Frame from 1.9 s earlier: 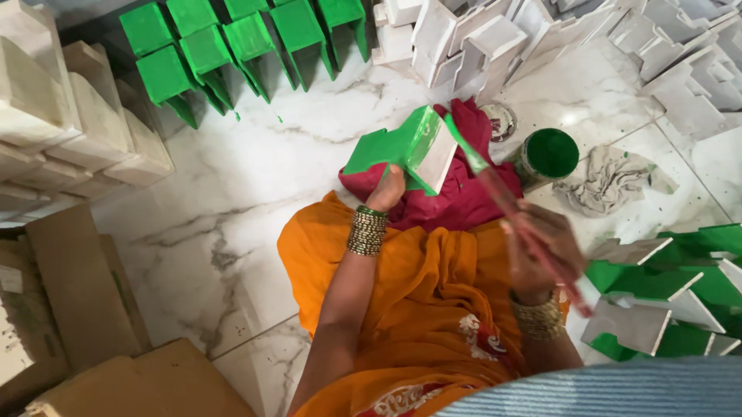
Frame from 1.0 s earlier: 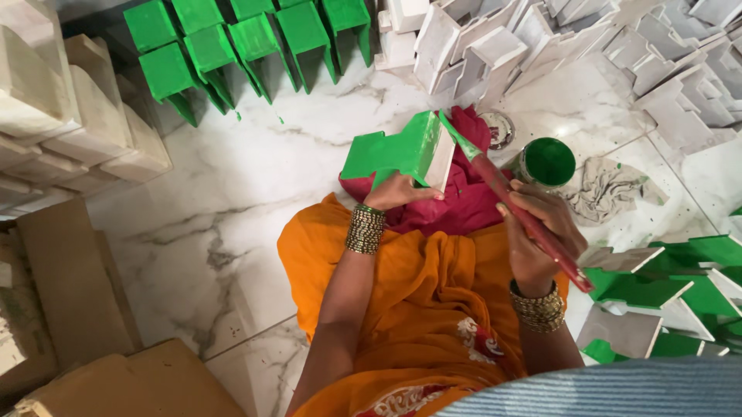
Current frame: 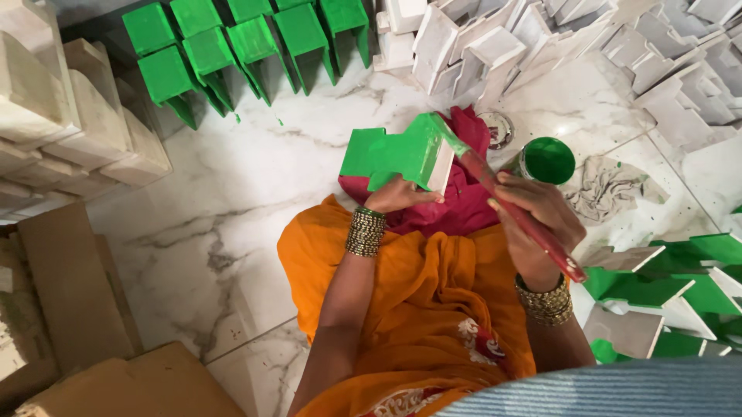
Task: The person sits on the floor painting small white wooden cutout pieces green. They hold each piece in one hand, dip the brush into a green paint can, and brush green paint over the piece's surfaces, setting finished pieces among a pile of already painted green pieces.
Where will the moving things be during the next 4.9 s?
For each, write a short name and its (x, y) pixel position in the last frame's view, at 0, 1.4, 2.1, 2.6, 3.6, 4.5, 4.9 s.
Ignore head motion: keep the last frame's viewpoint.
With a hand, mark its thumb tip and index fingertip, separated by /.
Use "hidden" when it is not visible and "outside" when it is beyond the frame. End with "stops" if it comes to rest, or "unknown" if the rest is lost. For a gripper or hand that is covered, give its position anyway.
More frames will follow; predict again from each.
red-handled paintbrush: (508, 198) (605, 145) (589, 185) (555, 205) (539, 209) (537, 210) (575, 182)
left hand: (441, 198)/(436, 178) (445, 206)/(431, 192) (444, 200)/(433, 190) (440, 197)/(432, 183) (440, 196)/(432, 179) (439, 195)/(432, 174) (442, 199)/(429, 187)
right hand: (492, 199)/(505, 190) (573, 145)/(597, 135) (561, 182)/(595, 169) (536, 197)/(563, 189) (513, 195)/(538, 186) (505, 198)/(528, 187) (542, 174)/(567, 167)

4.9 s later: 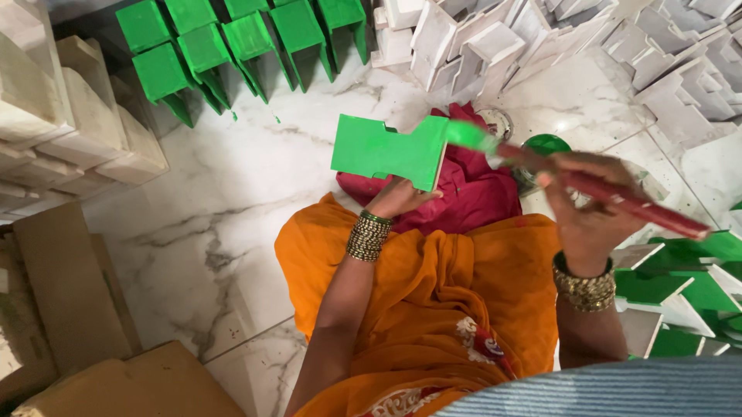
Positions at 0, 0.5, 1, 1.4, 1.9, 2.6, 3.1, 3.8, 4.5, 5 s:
red-handled paintbrush: (574, 181) (576, 174) (563, 212) (546, 230) (534, 242) (557, 233) (547, 187) (585, 190) (549, 205) (552, 221)
left hand: (440, 196)/(428, 184) (442, 196)/(434, 168) (440, 193)/(431, 181) (440, 192)/(428, 176) (440, 189)/(431, 177) (440, 191)/(436, 176) (442, 192)/(433, 176) stops
right hand: (541, 172)/(567, 166) (551, 170)/(580, 159) (537, 204)/(559, 195) (522, 222)/(547, 212) (507, 231)/(528, 220) (527, 223)/(554, 212) (530, 186)/(559, 170) (557, 180)/(593, 174) (527, 194)/(552, 189) (525, 211)/(550, 201)

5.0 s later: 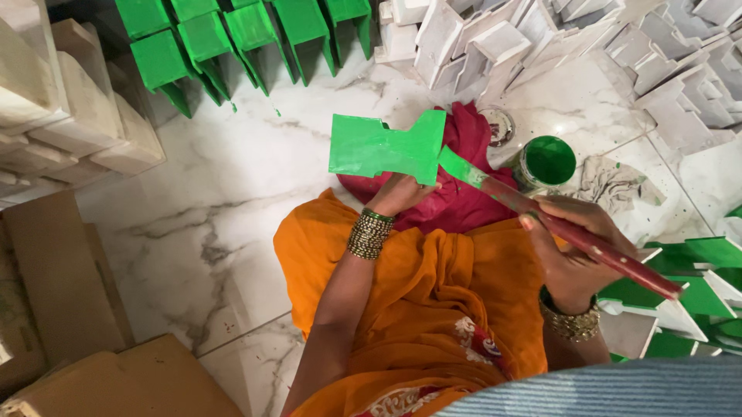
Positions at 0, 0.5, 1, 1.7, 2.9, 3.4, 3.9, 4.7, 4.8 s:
green painted wooden cutout piece: (387, 148) (389, 148) (394, 151) (404, 155) (409, 152) (407, 152) (402, 150) (394, 151) (394, 151)
red-handled paintbrush: (554, 224) (569, 213) (549, 183) (465, 177) (569, 217) (454, 200) (598, 242) (560, 217) (547, 214)
left hand: (439, 188)/(430, 175) (440, 187)/(433, 167) (437, 189)/(434, 175) (448, 177)/(455, 145) (444, 184)/(449, 163) (452, 182)/(455, 156) (443, 191)/(441, 178) (444, 192)/(432, 182) (444, 193)/(433, 183)
right hand: (527, 213)/(553, 203) (541, 206)/(569, 195) (533, 182)/(562, 169) (451, 181)/(468, 166) (545, 209)/(567, 203) (442, 206)/(457, 188) (568, 227)/(594, 223) (542, 208)/(573, 205) (528, 206)/(558, 200)

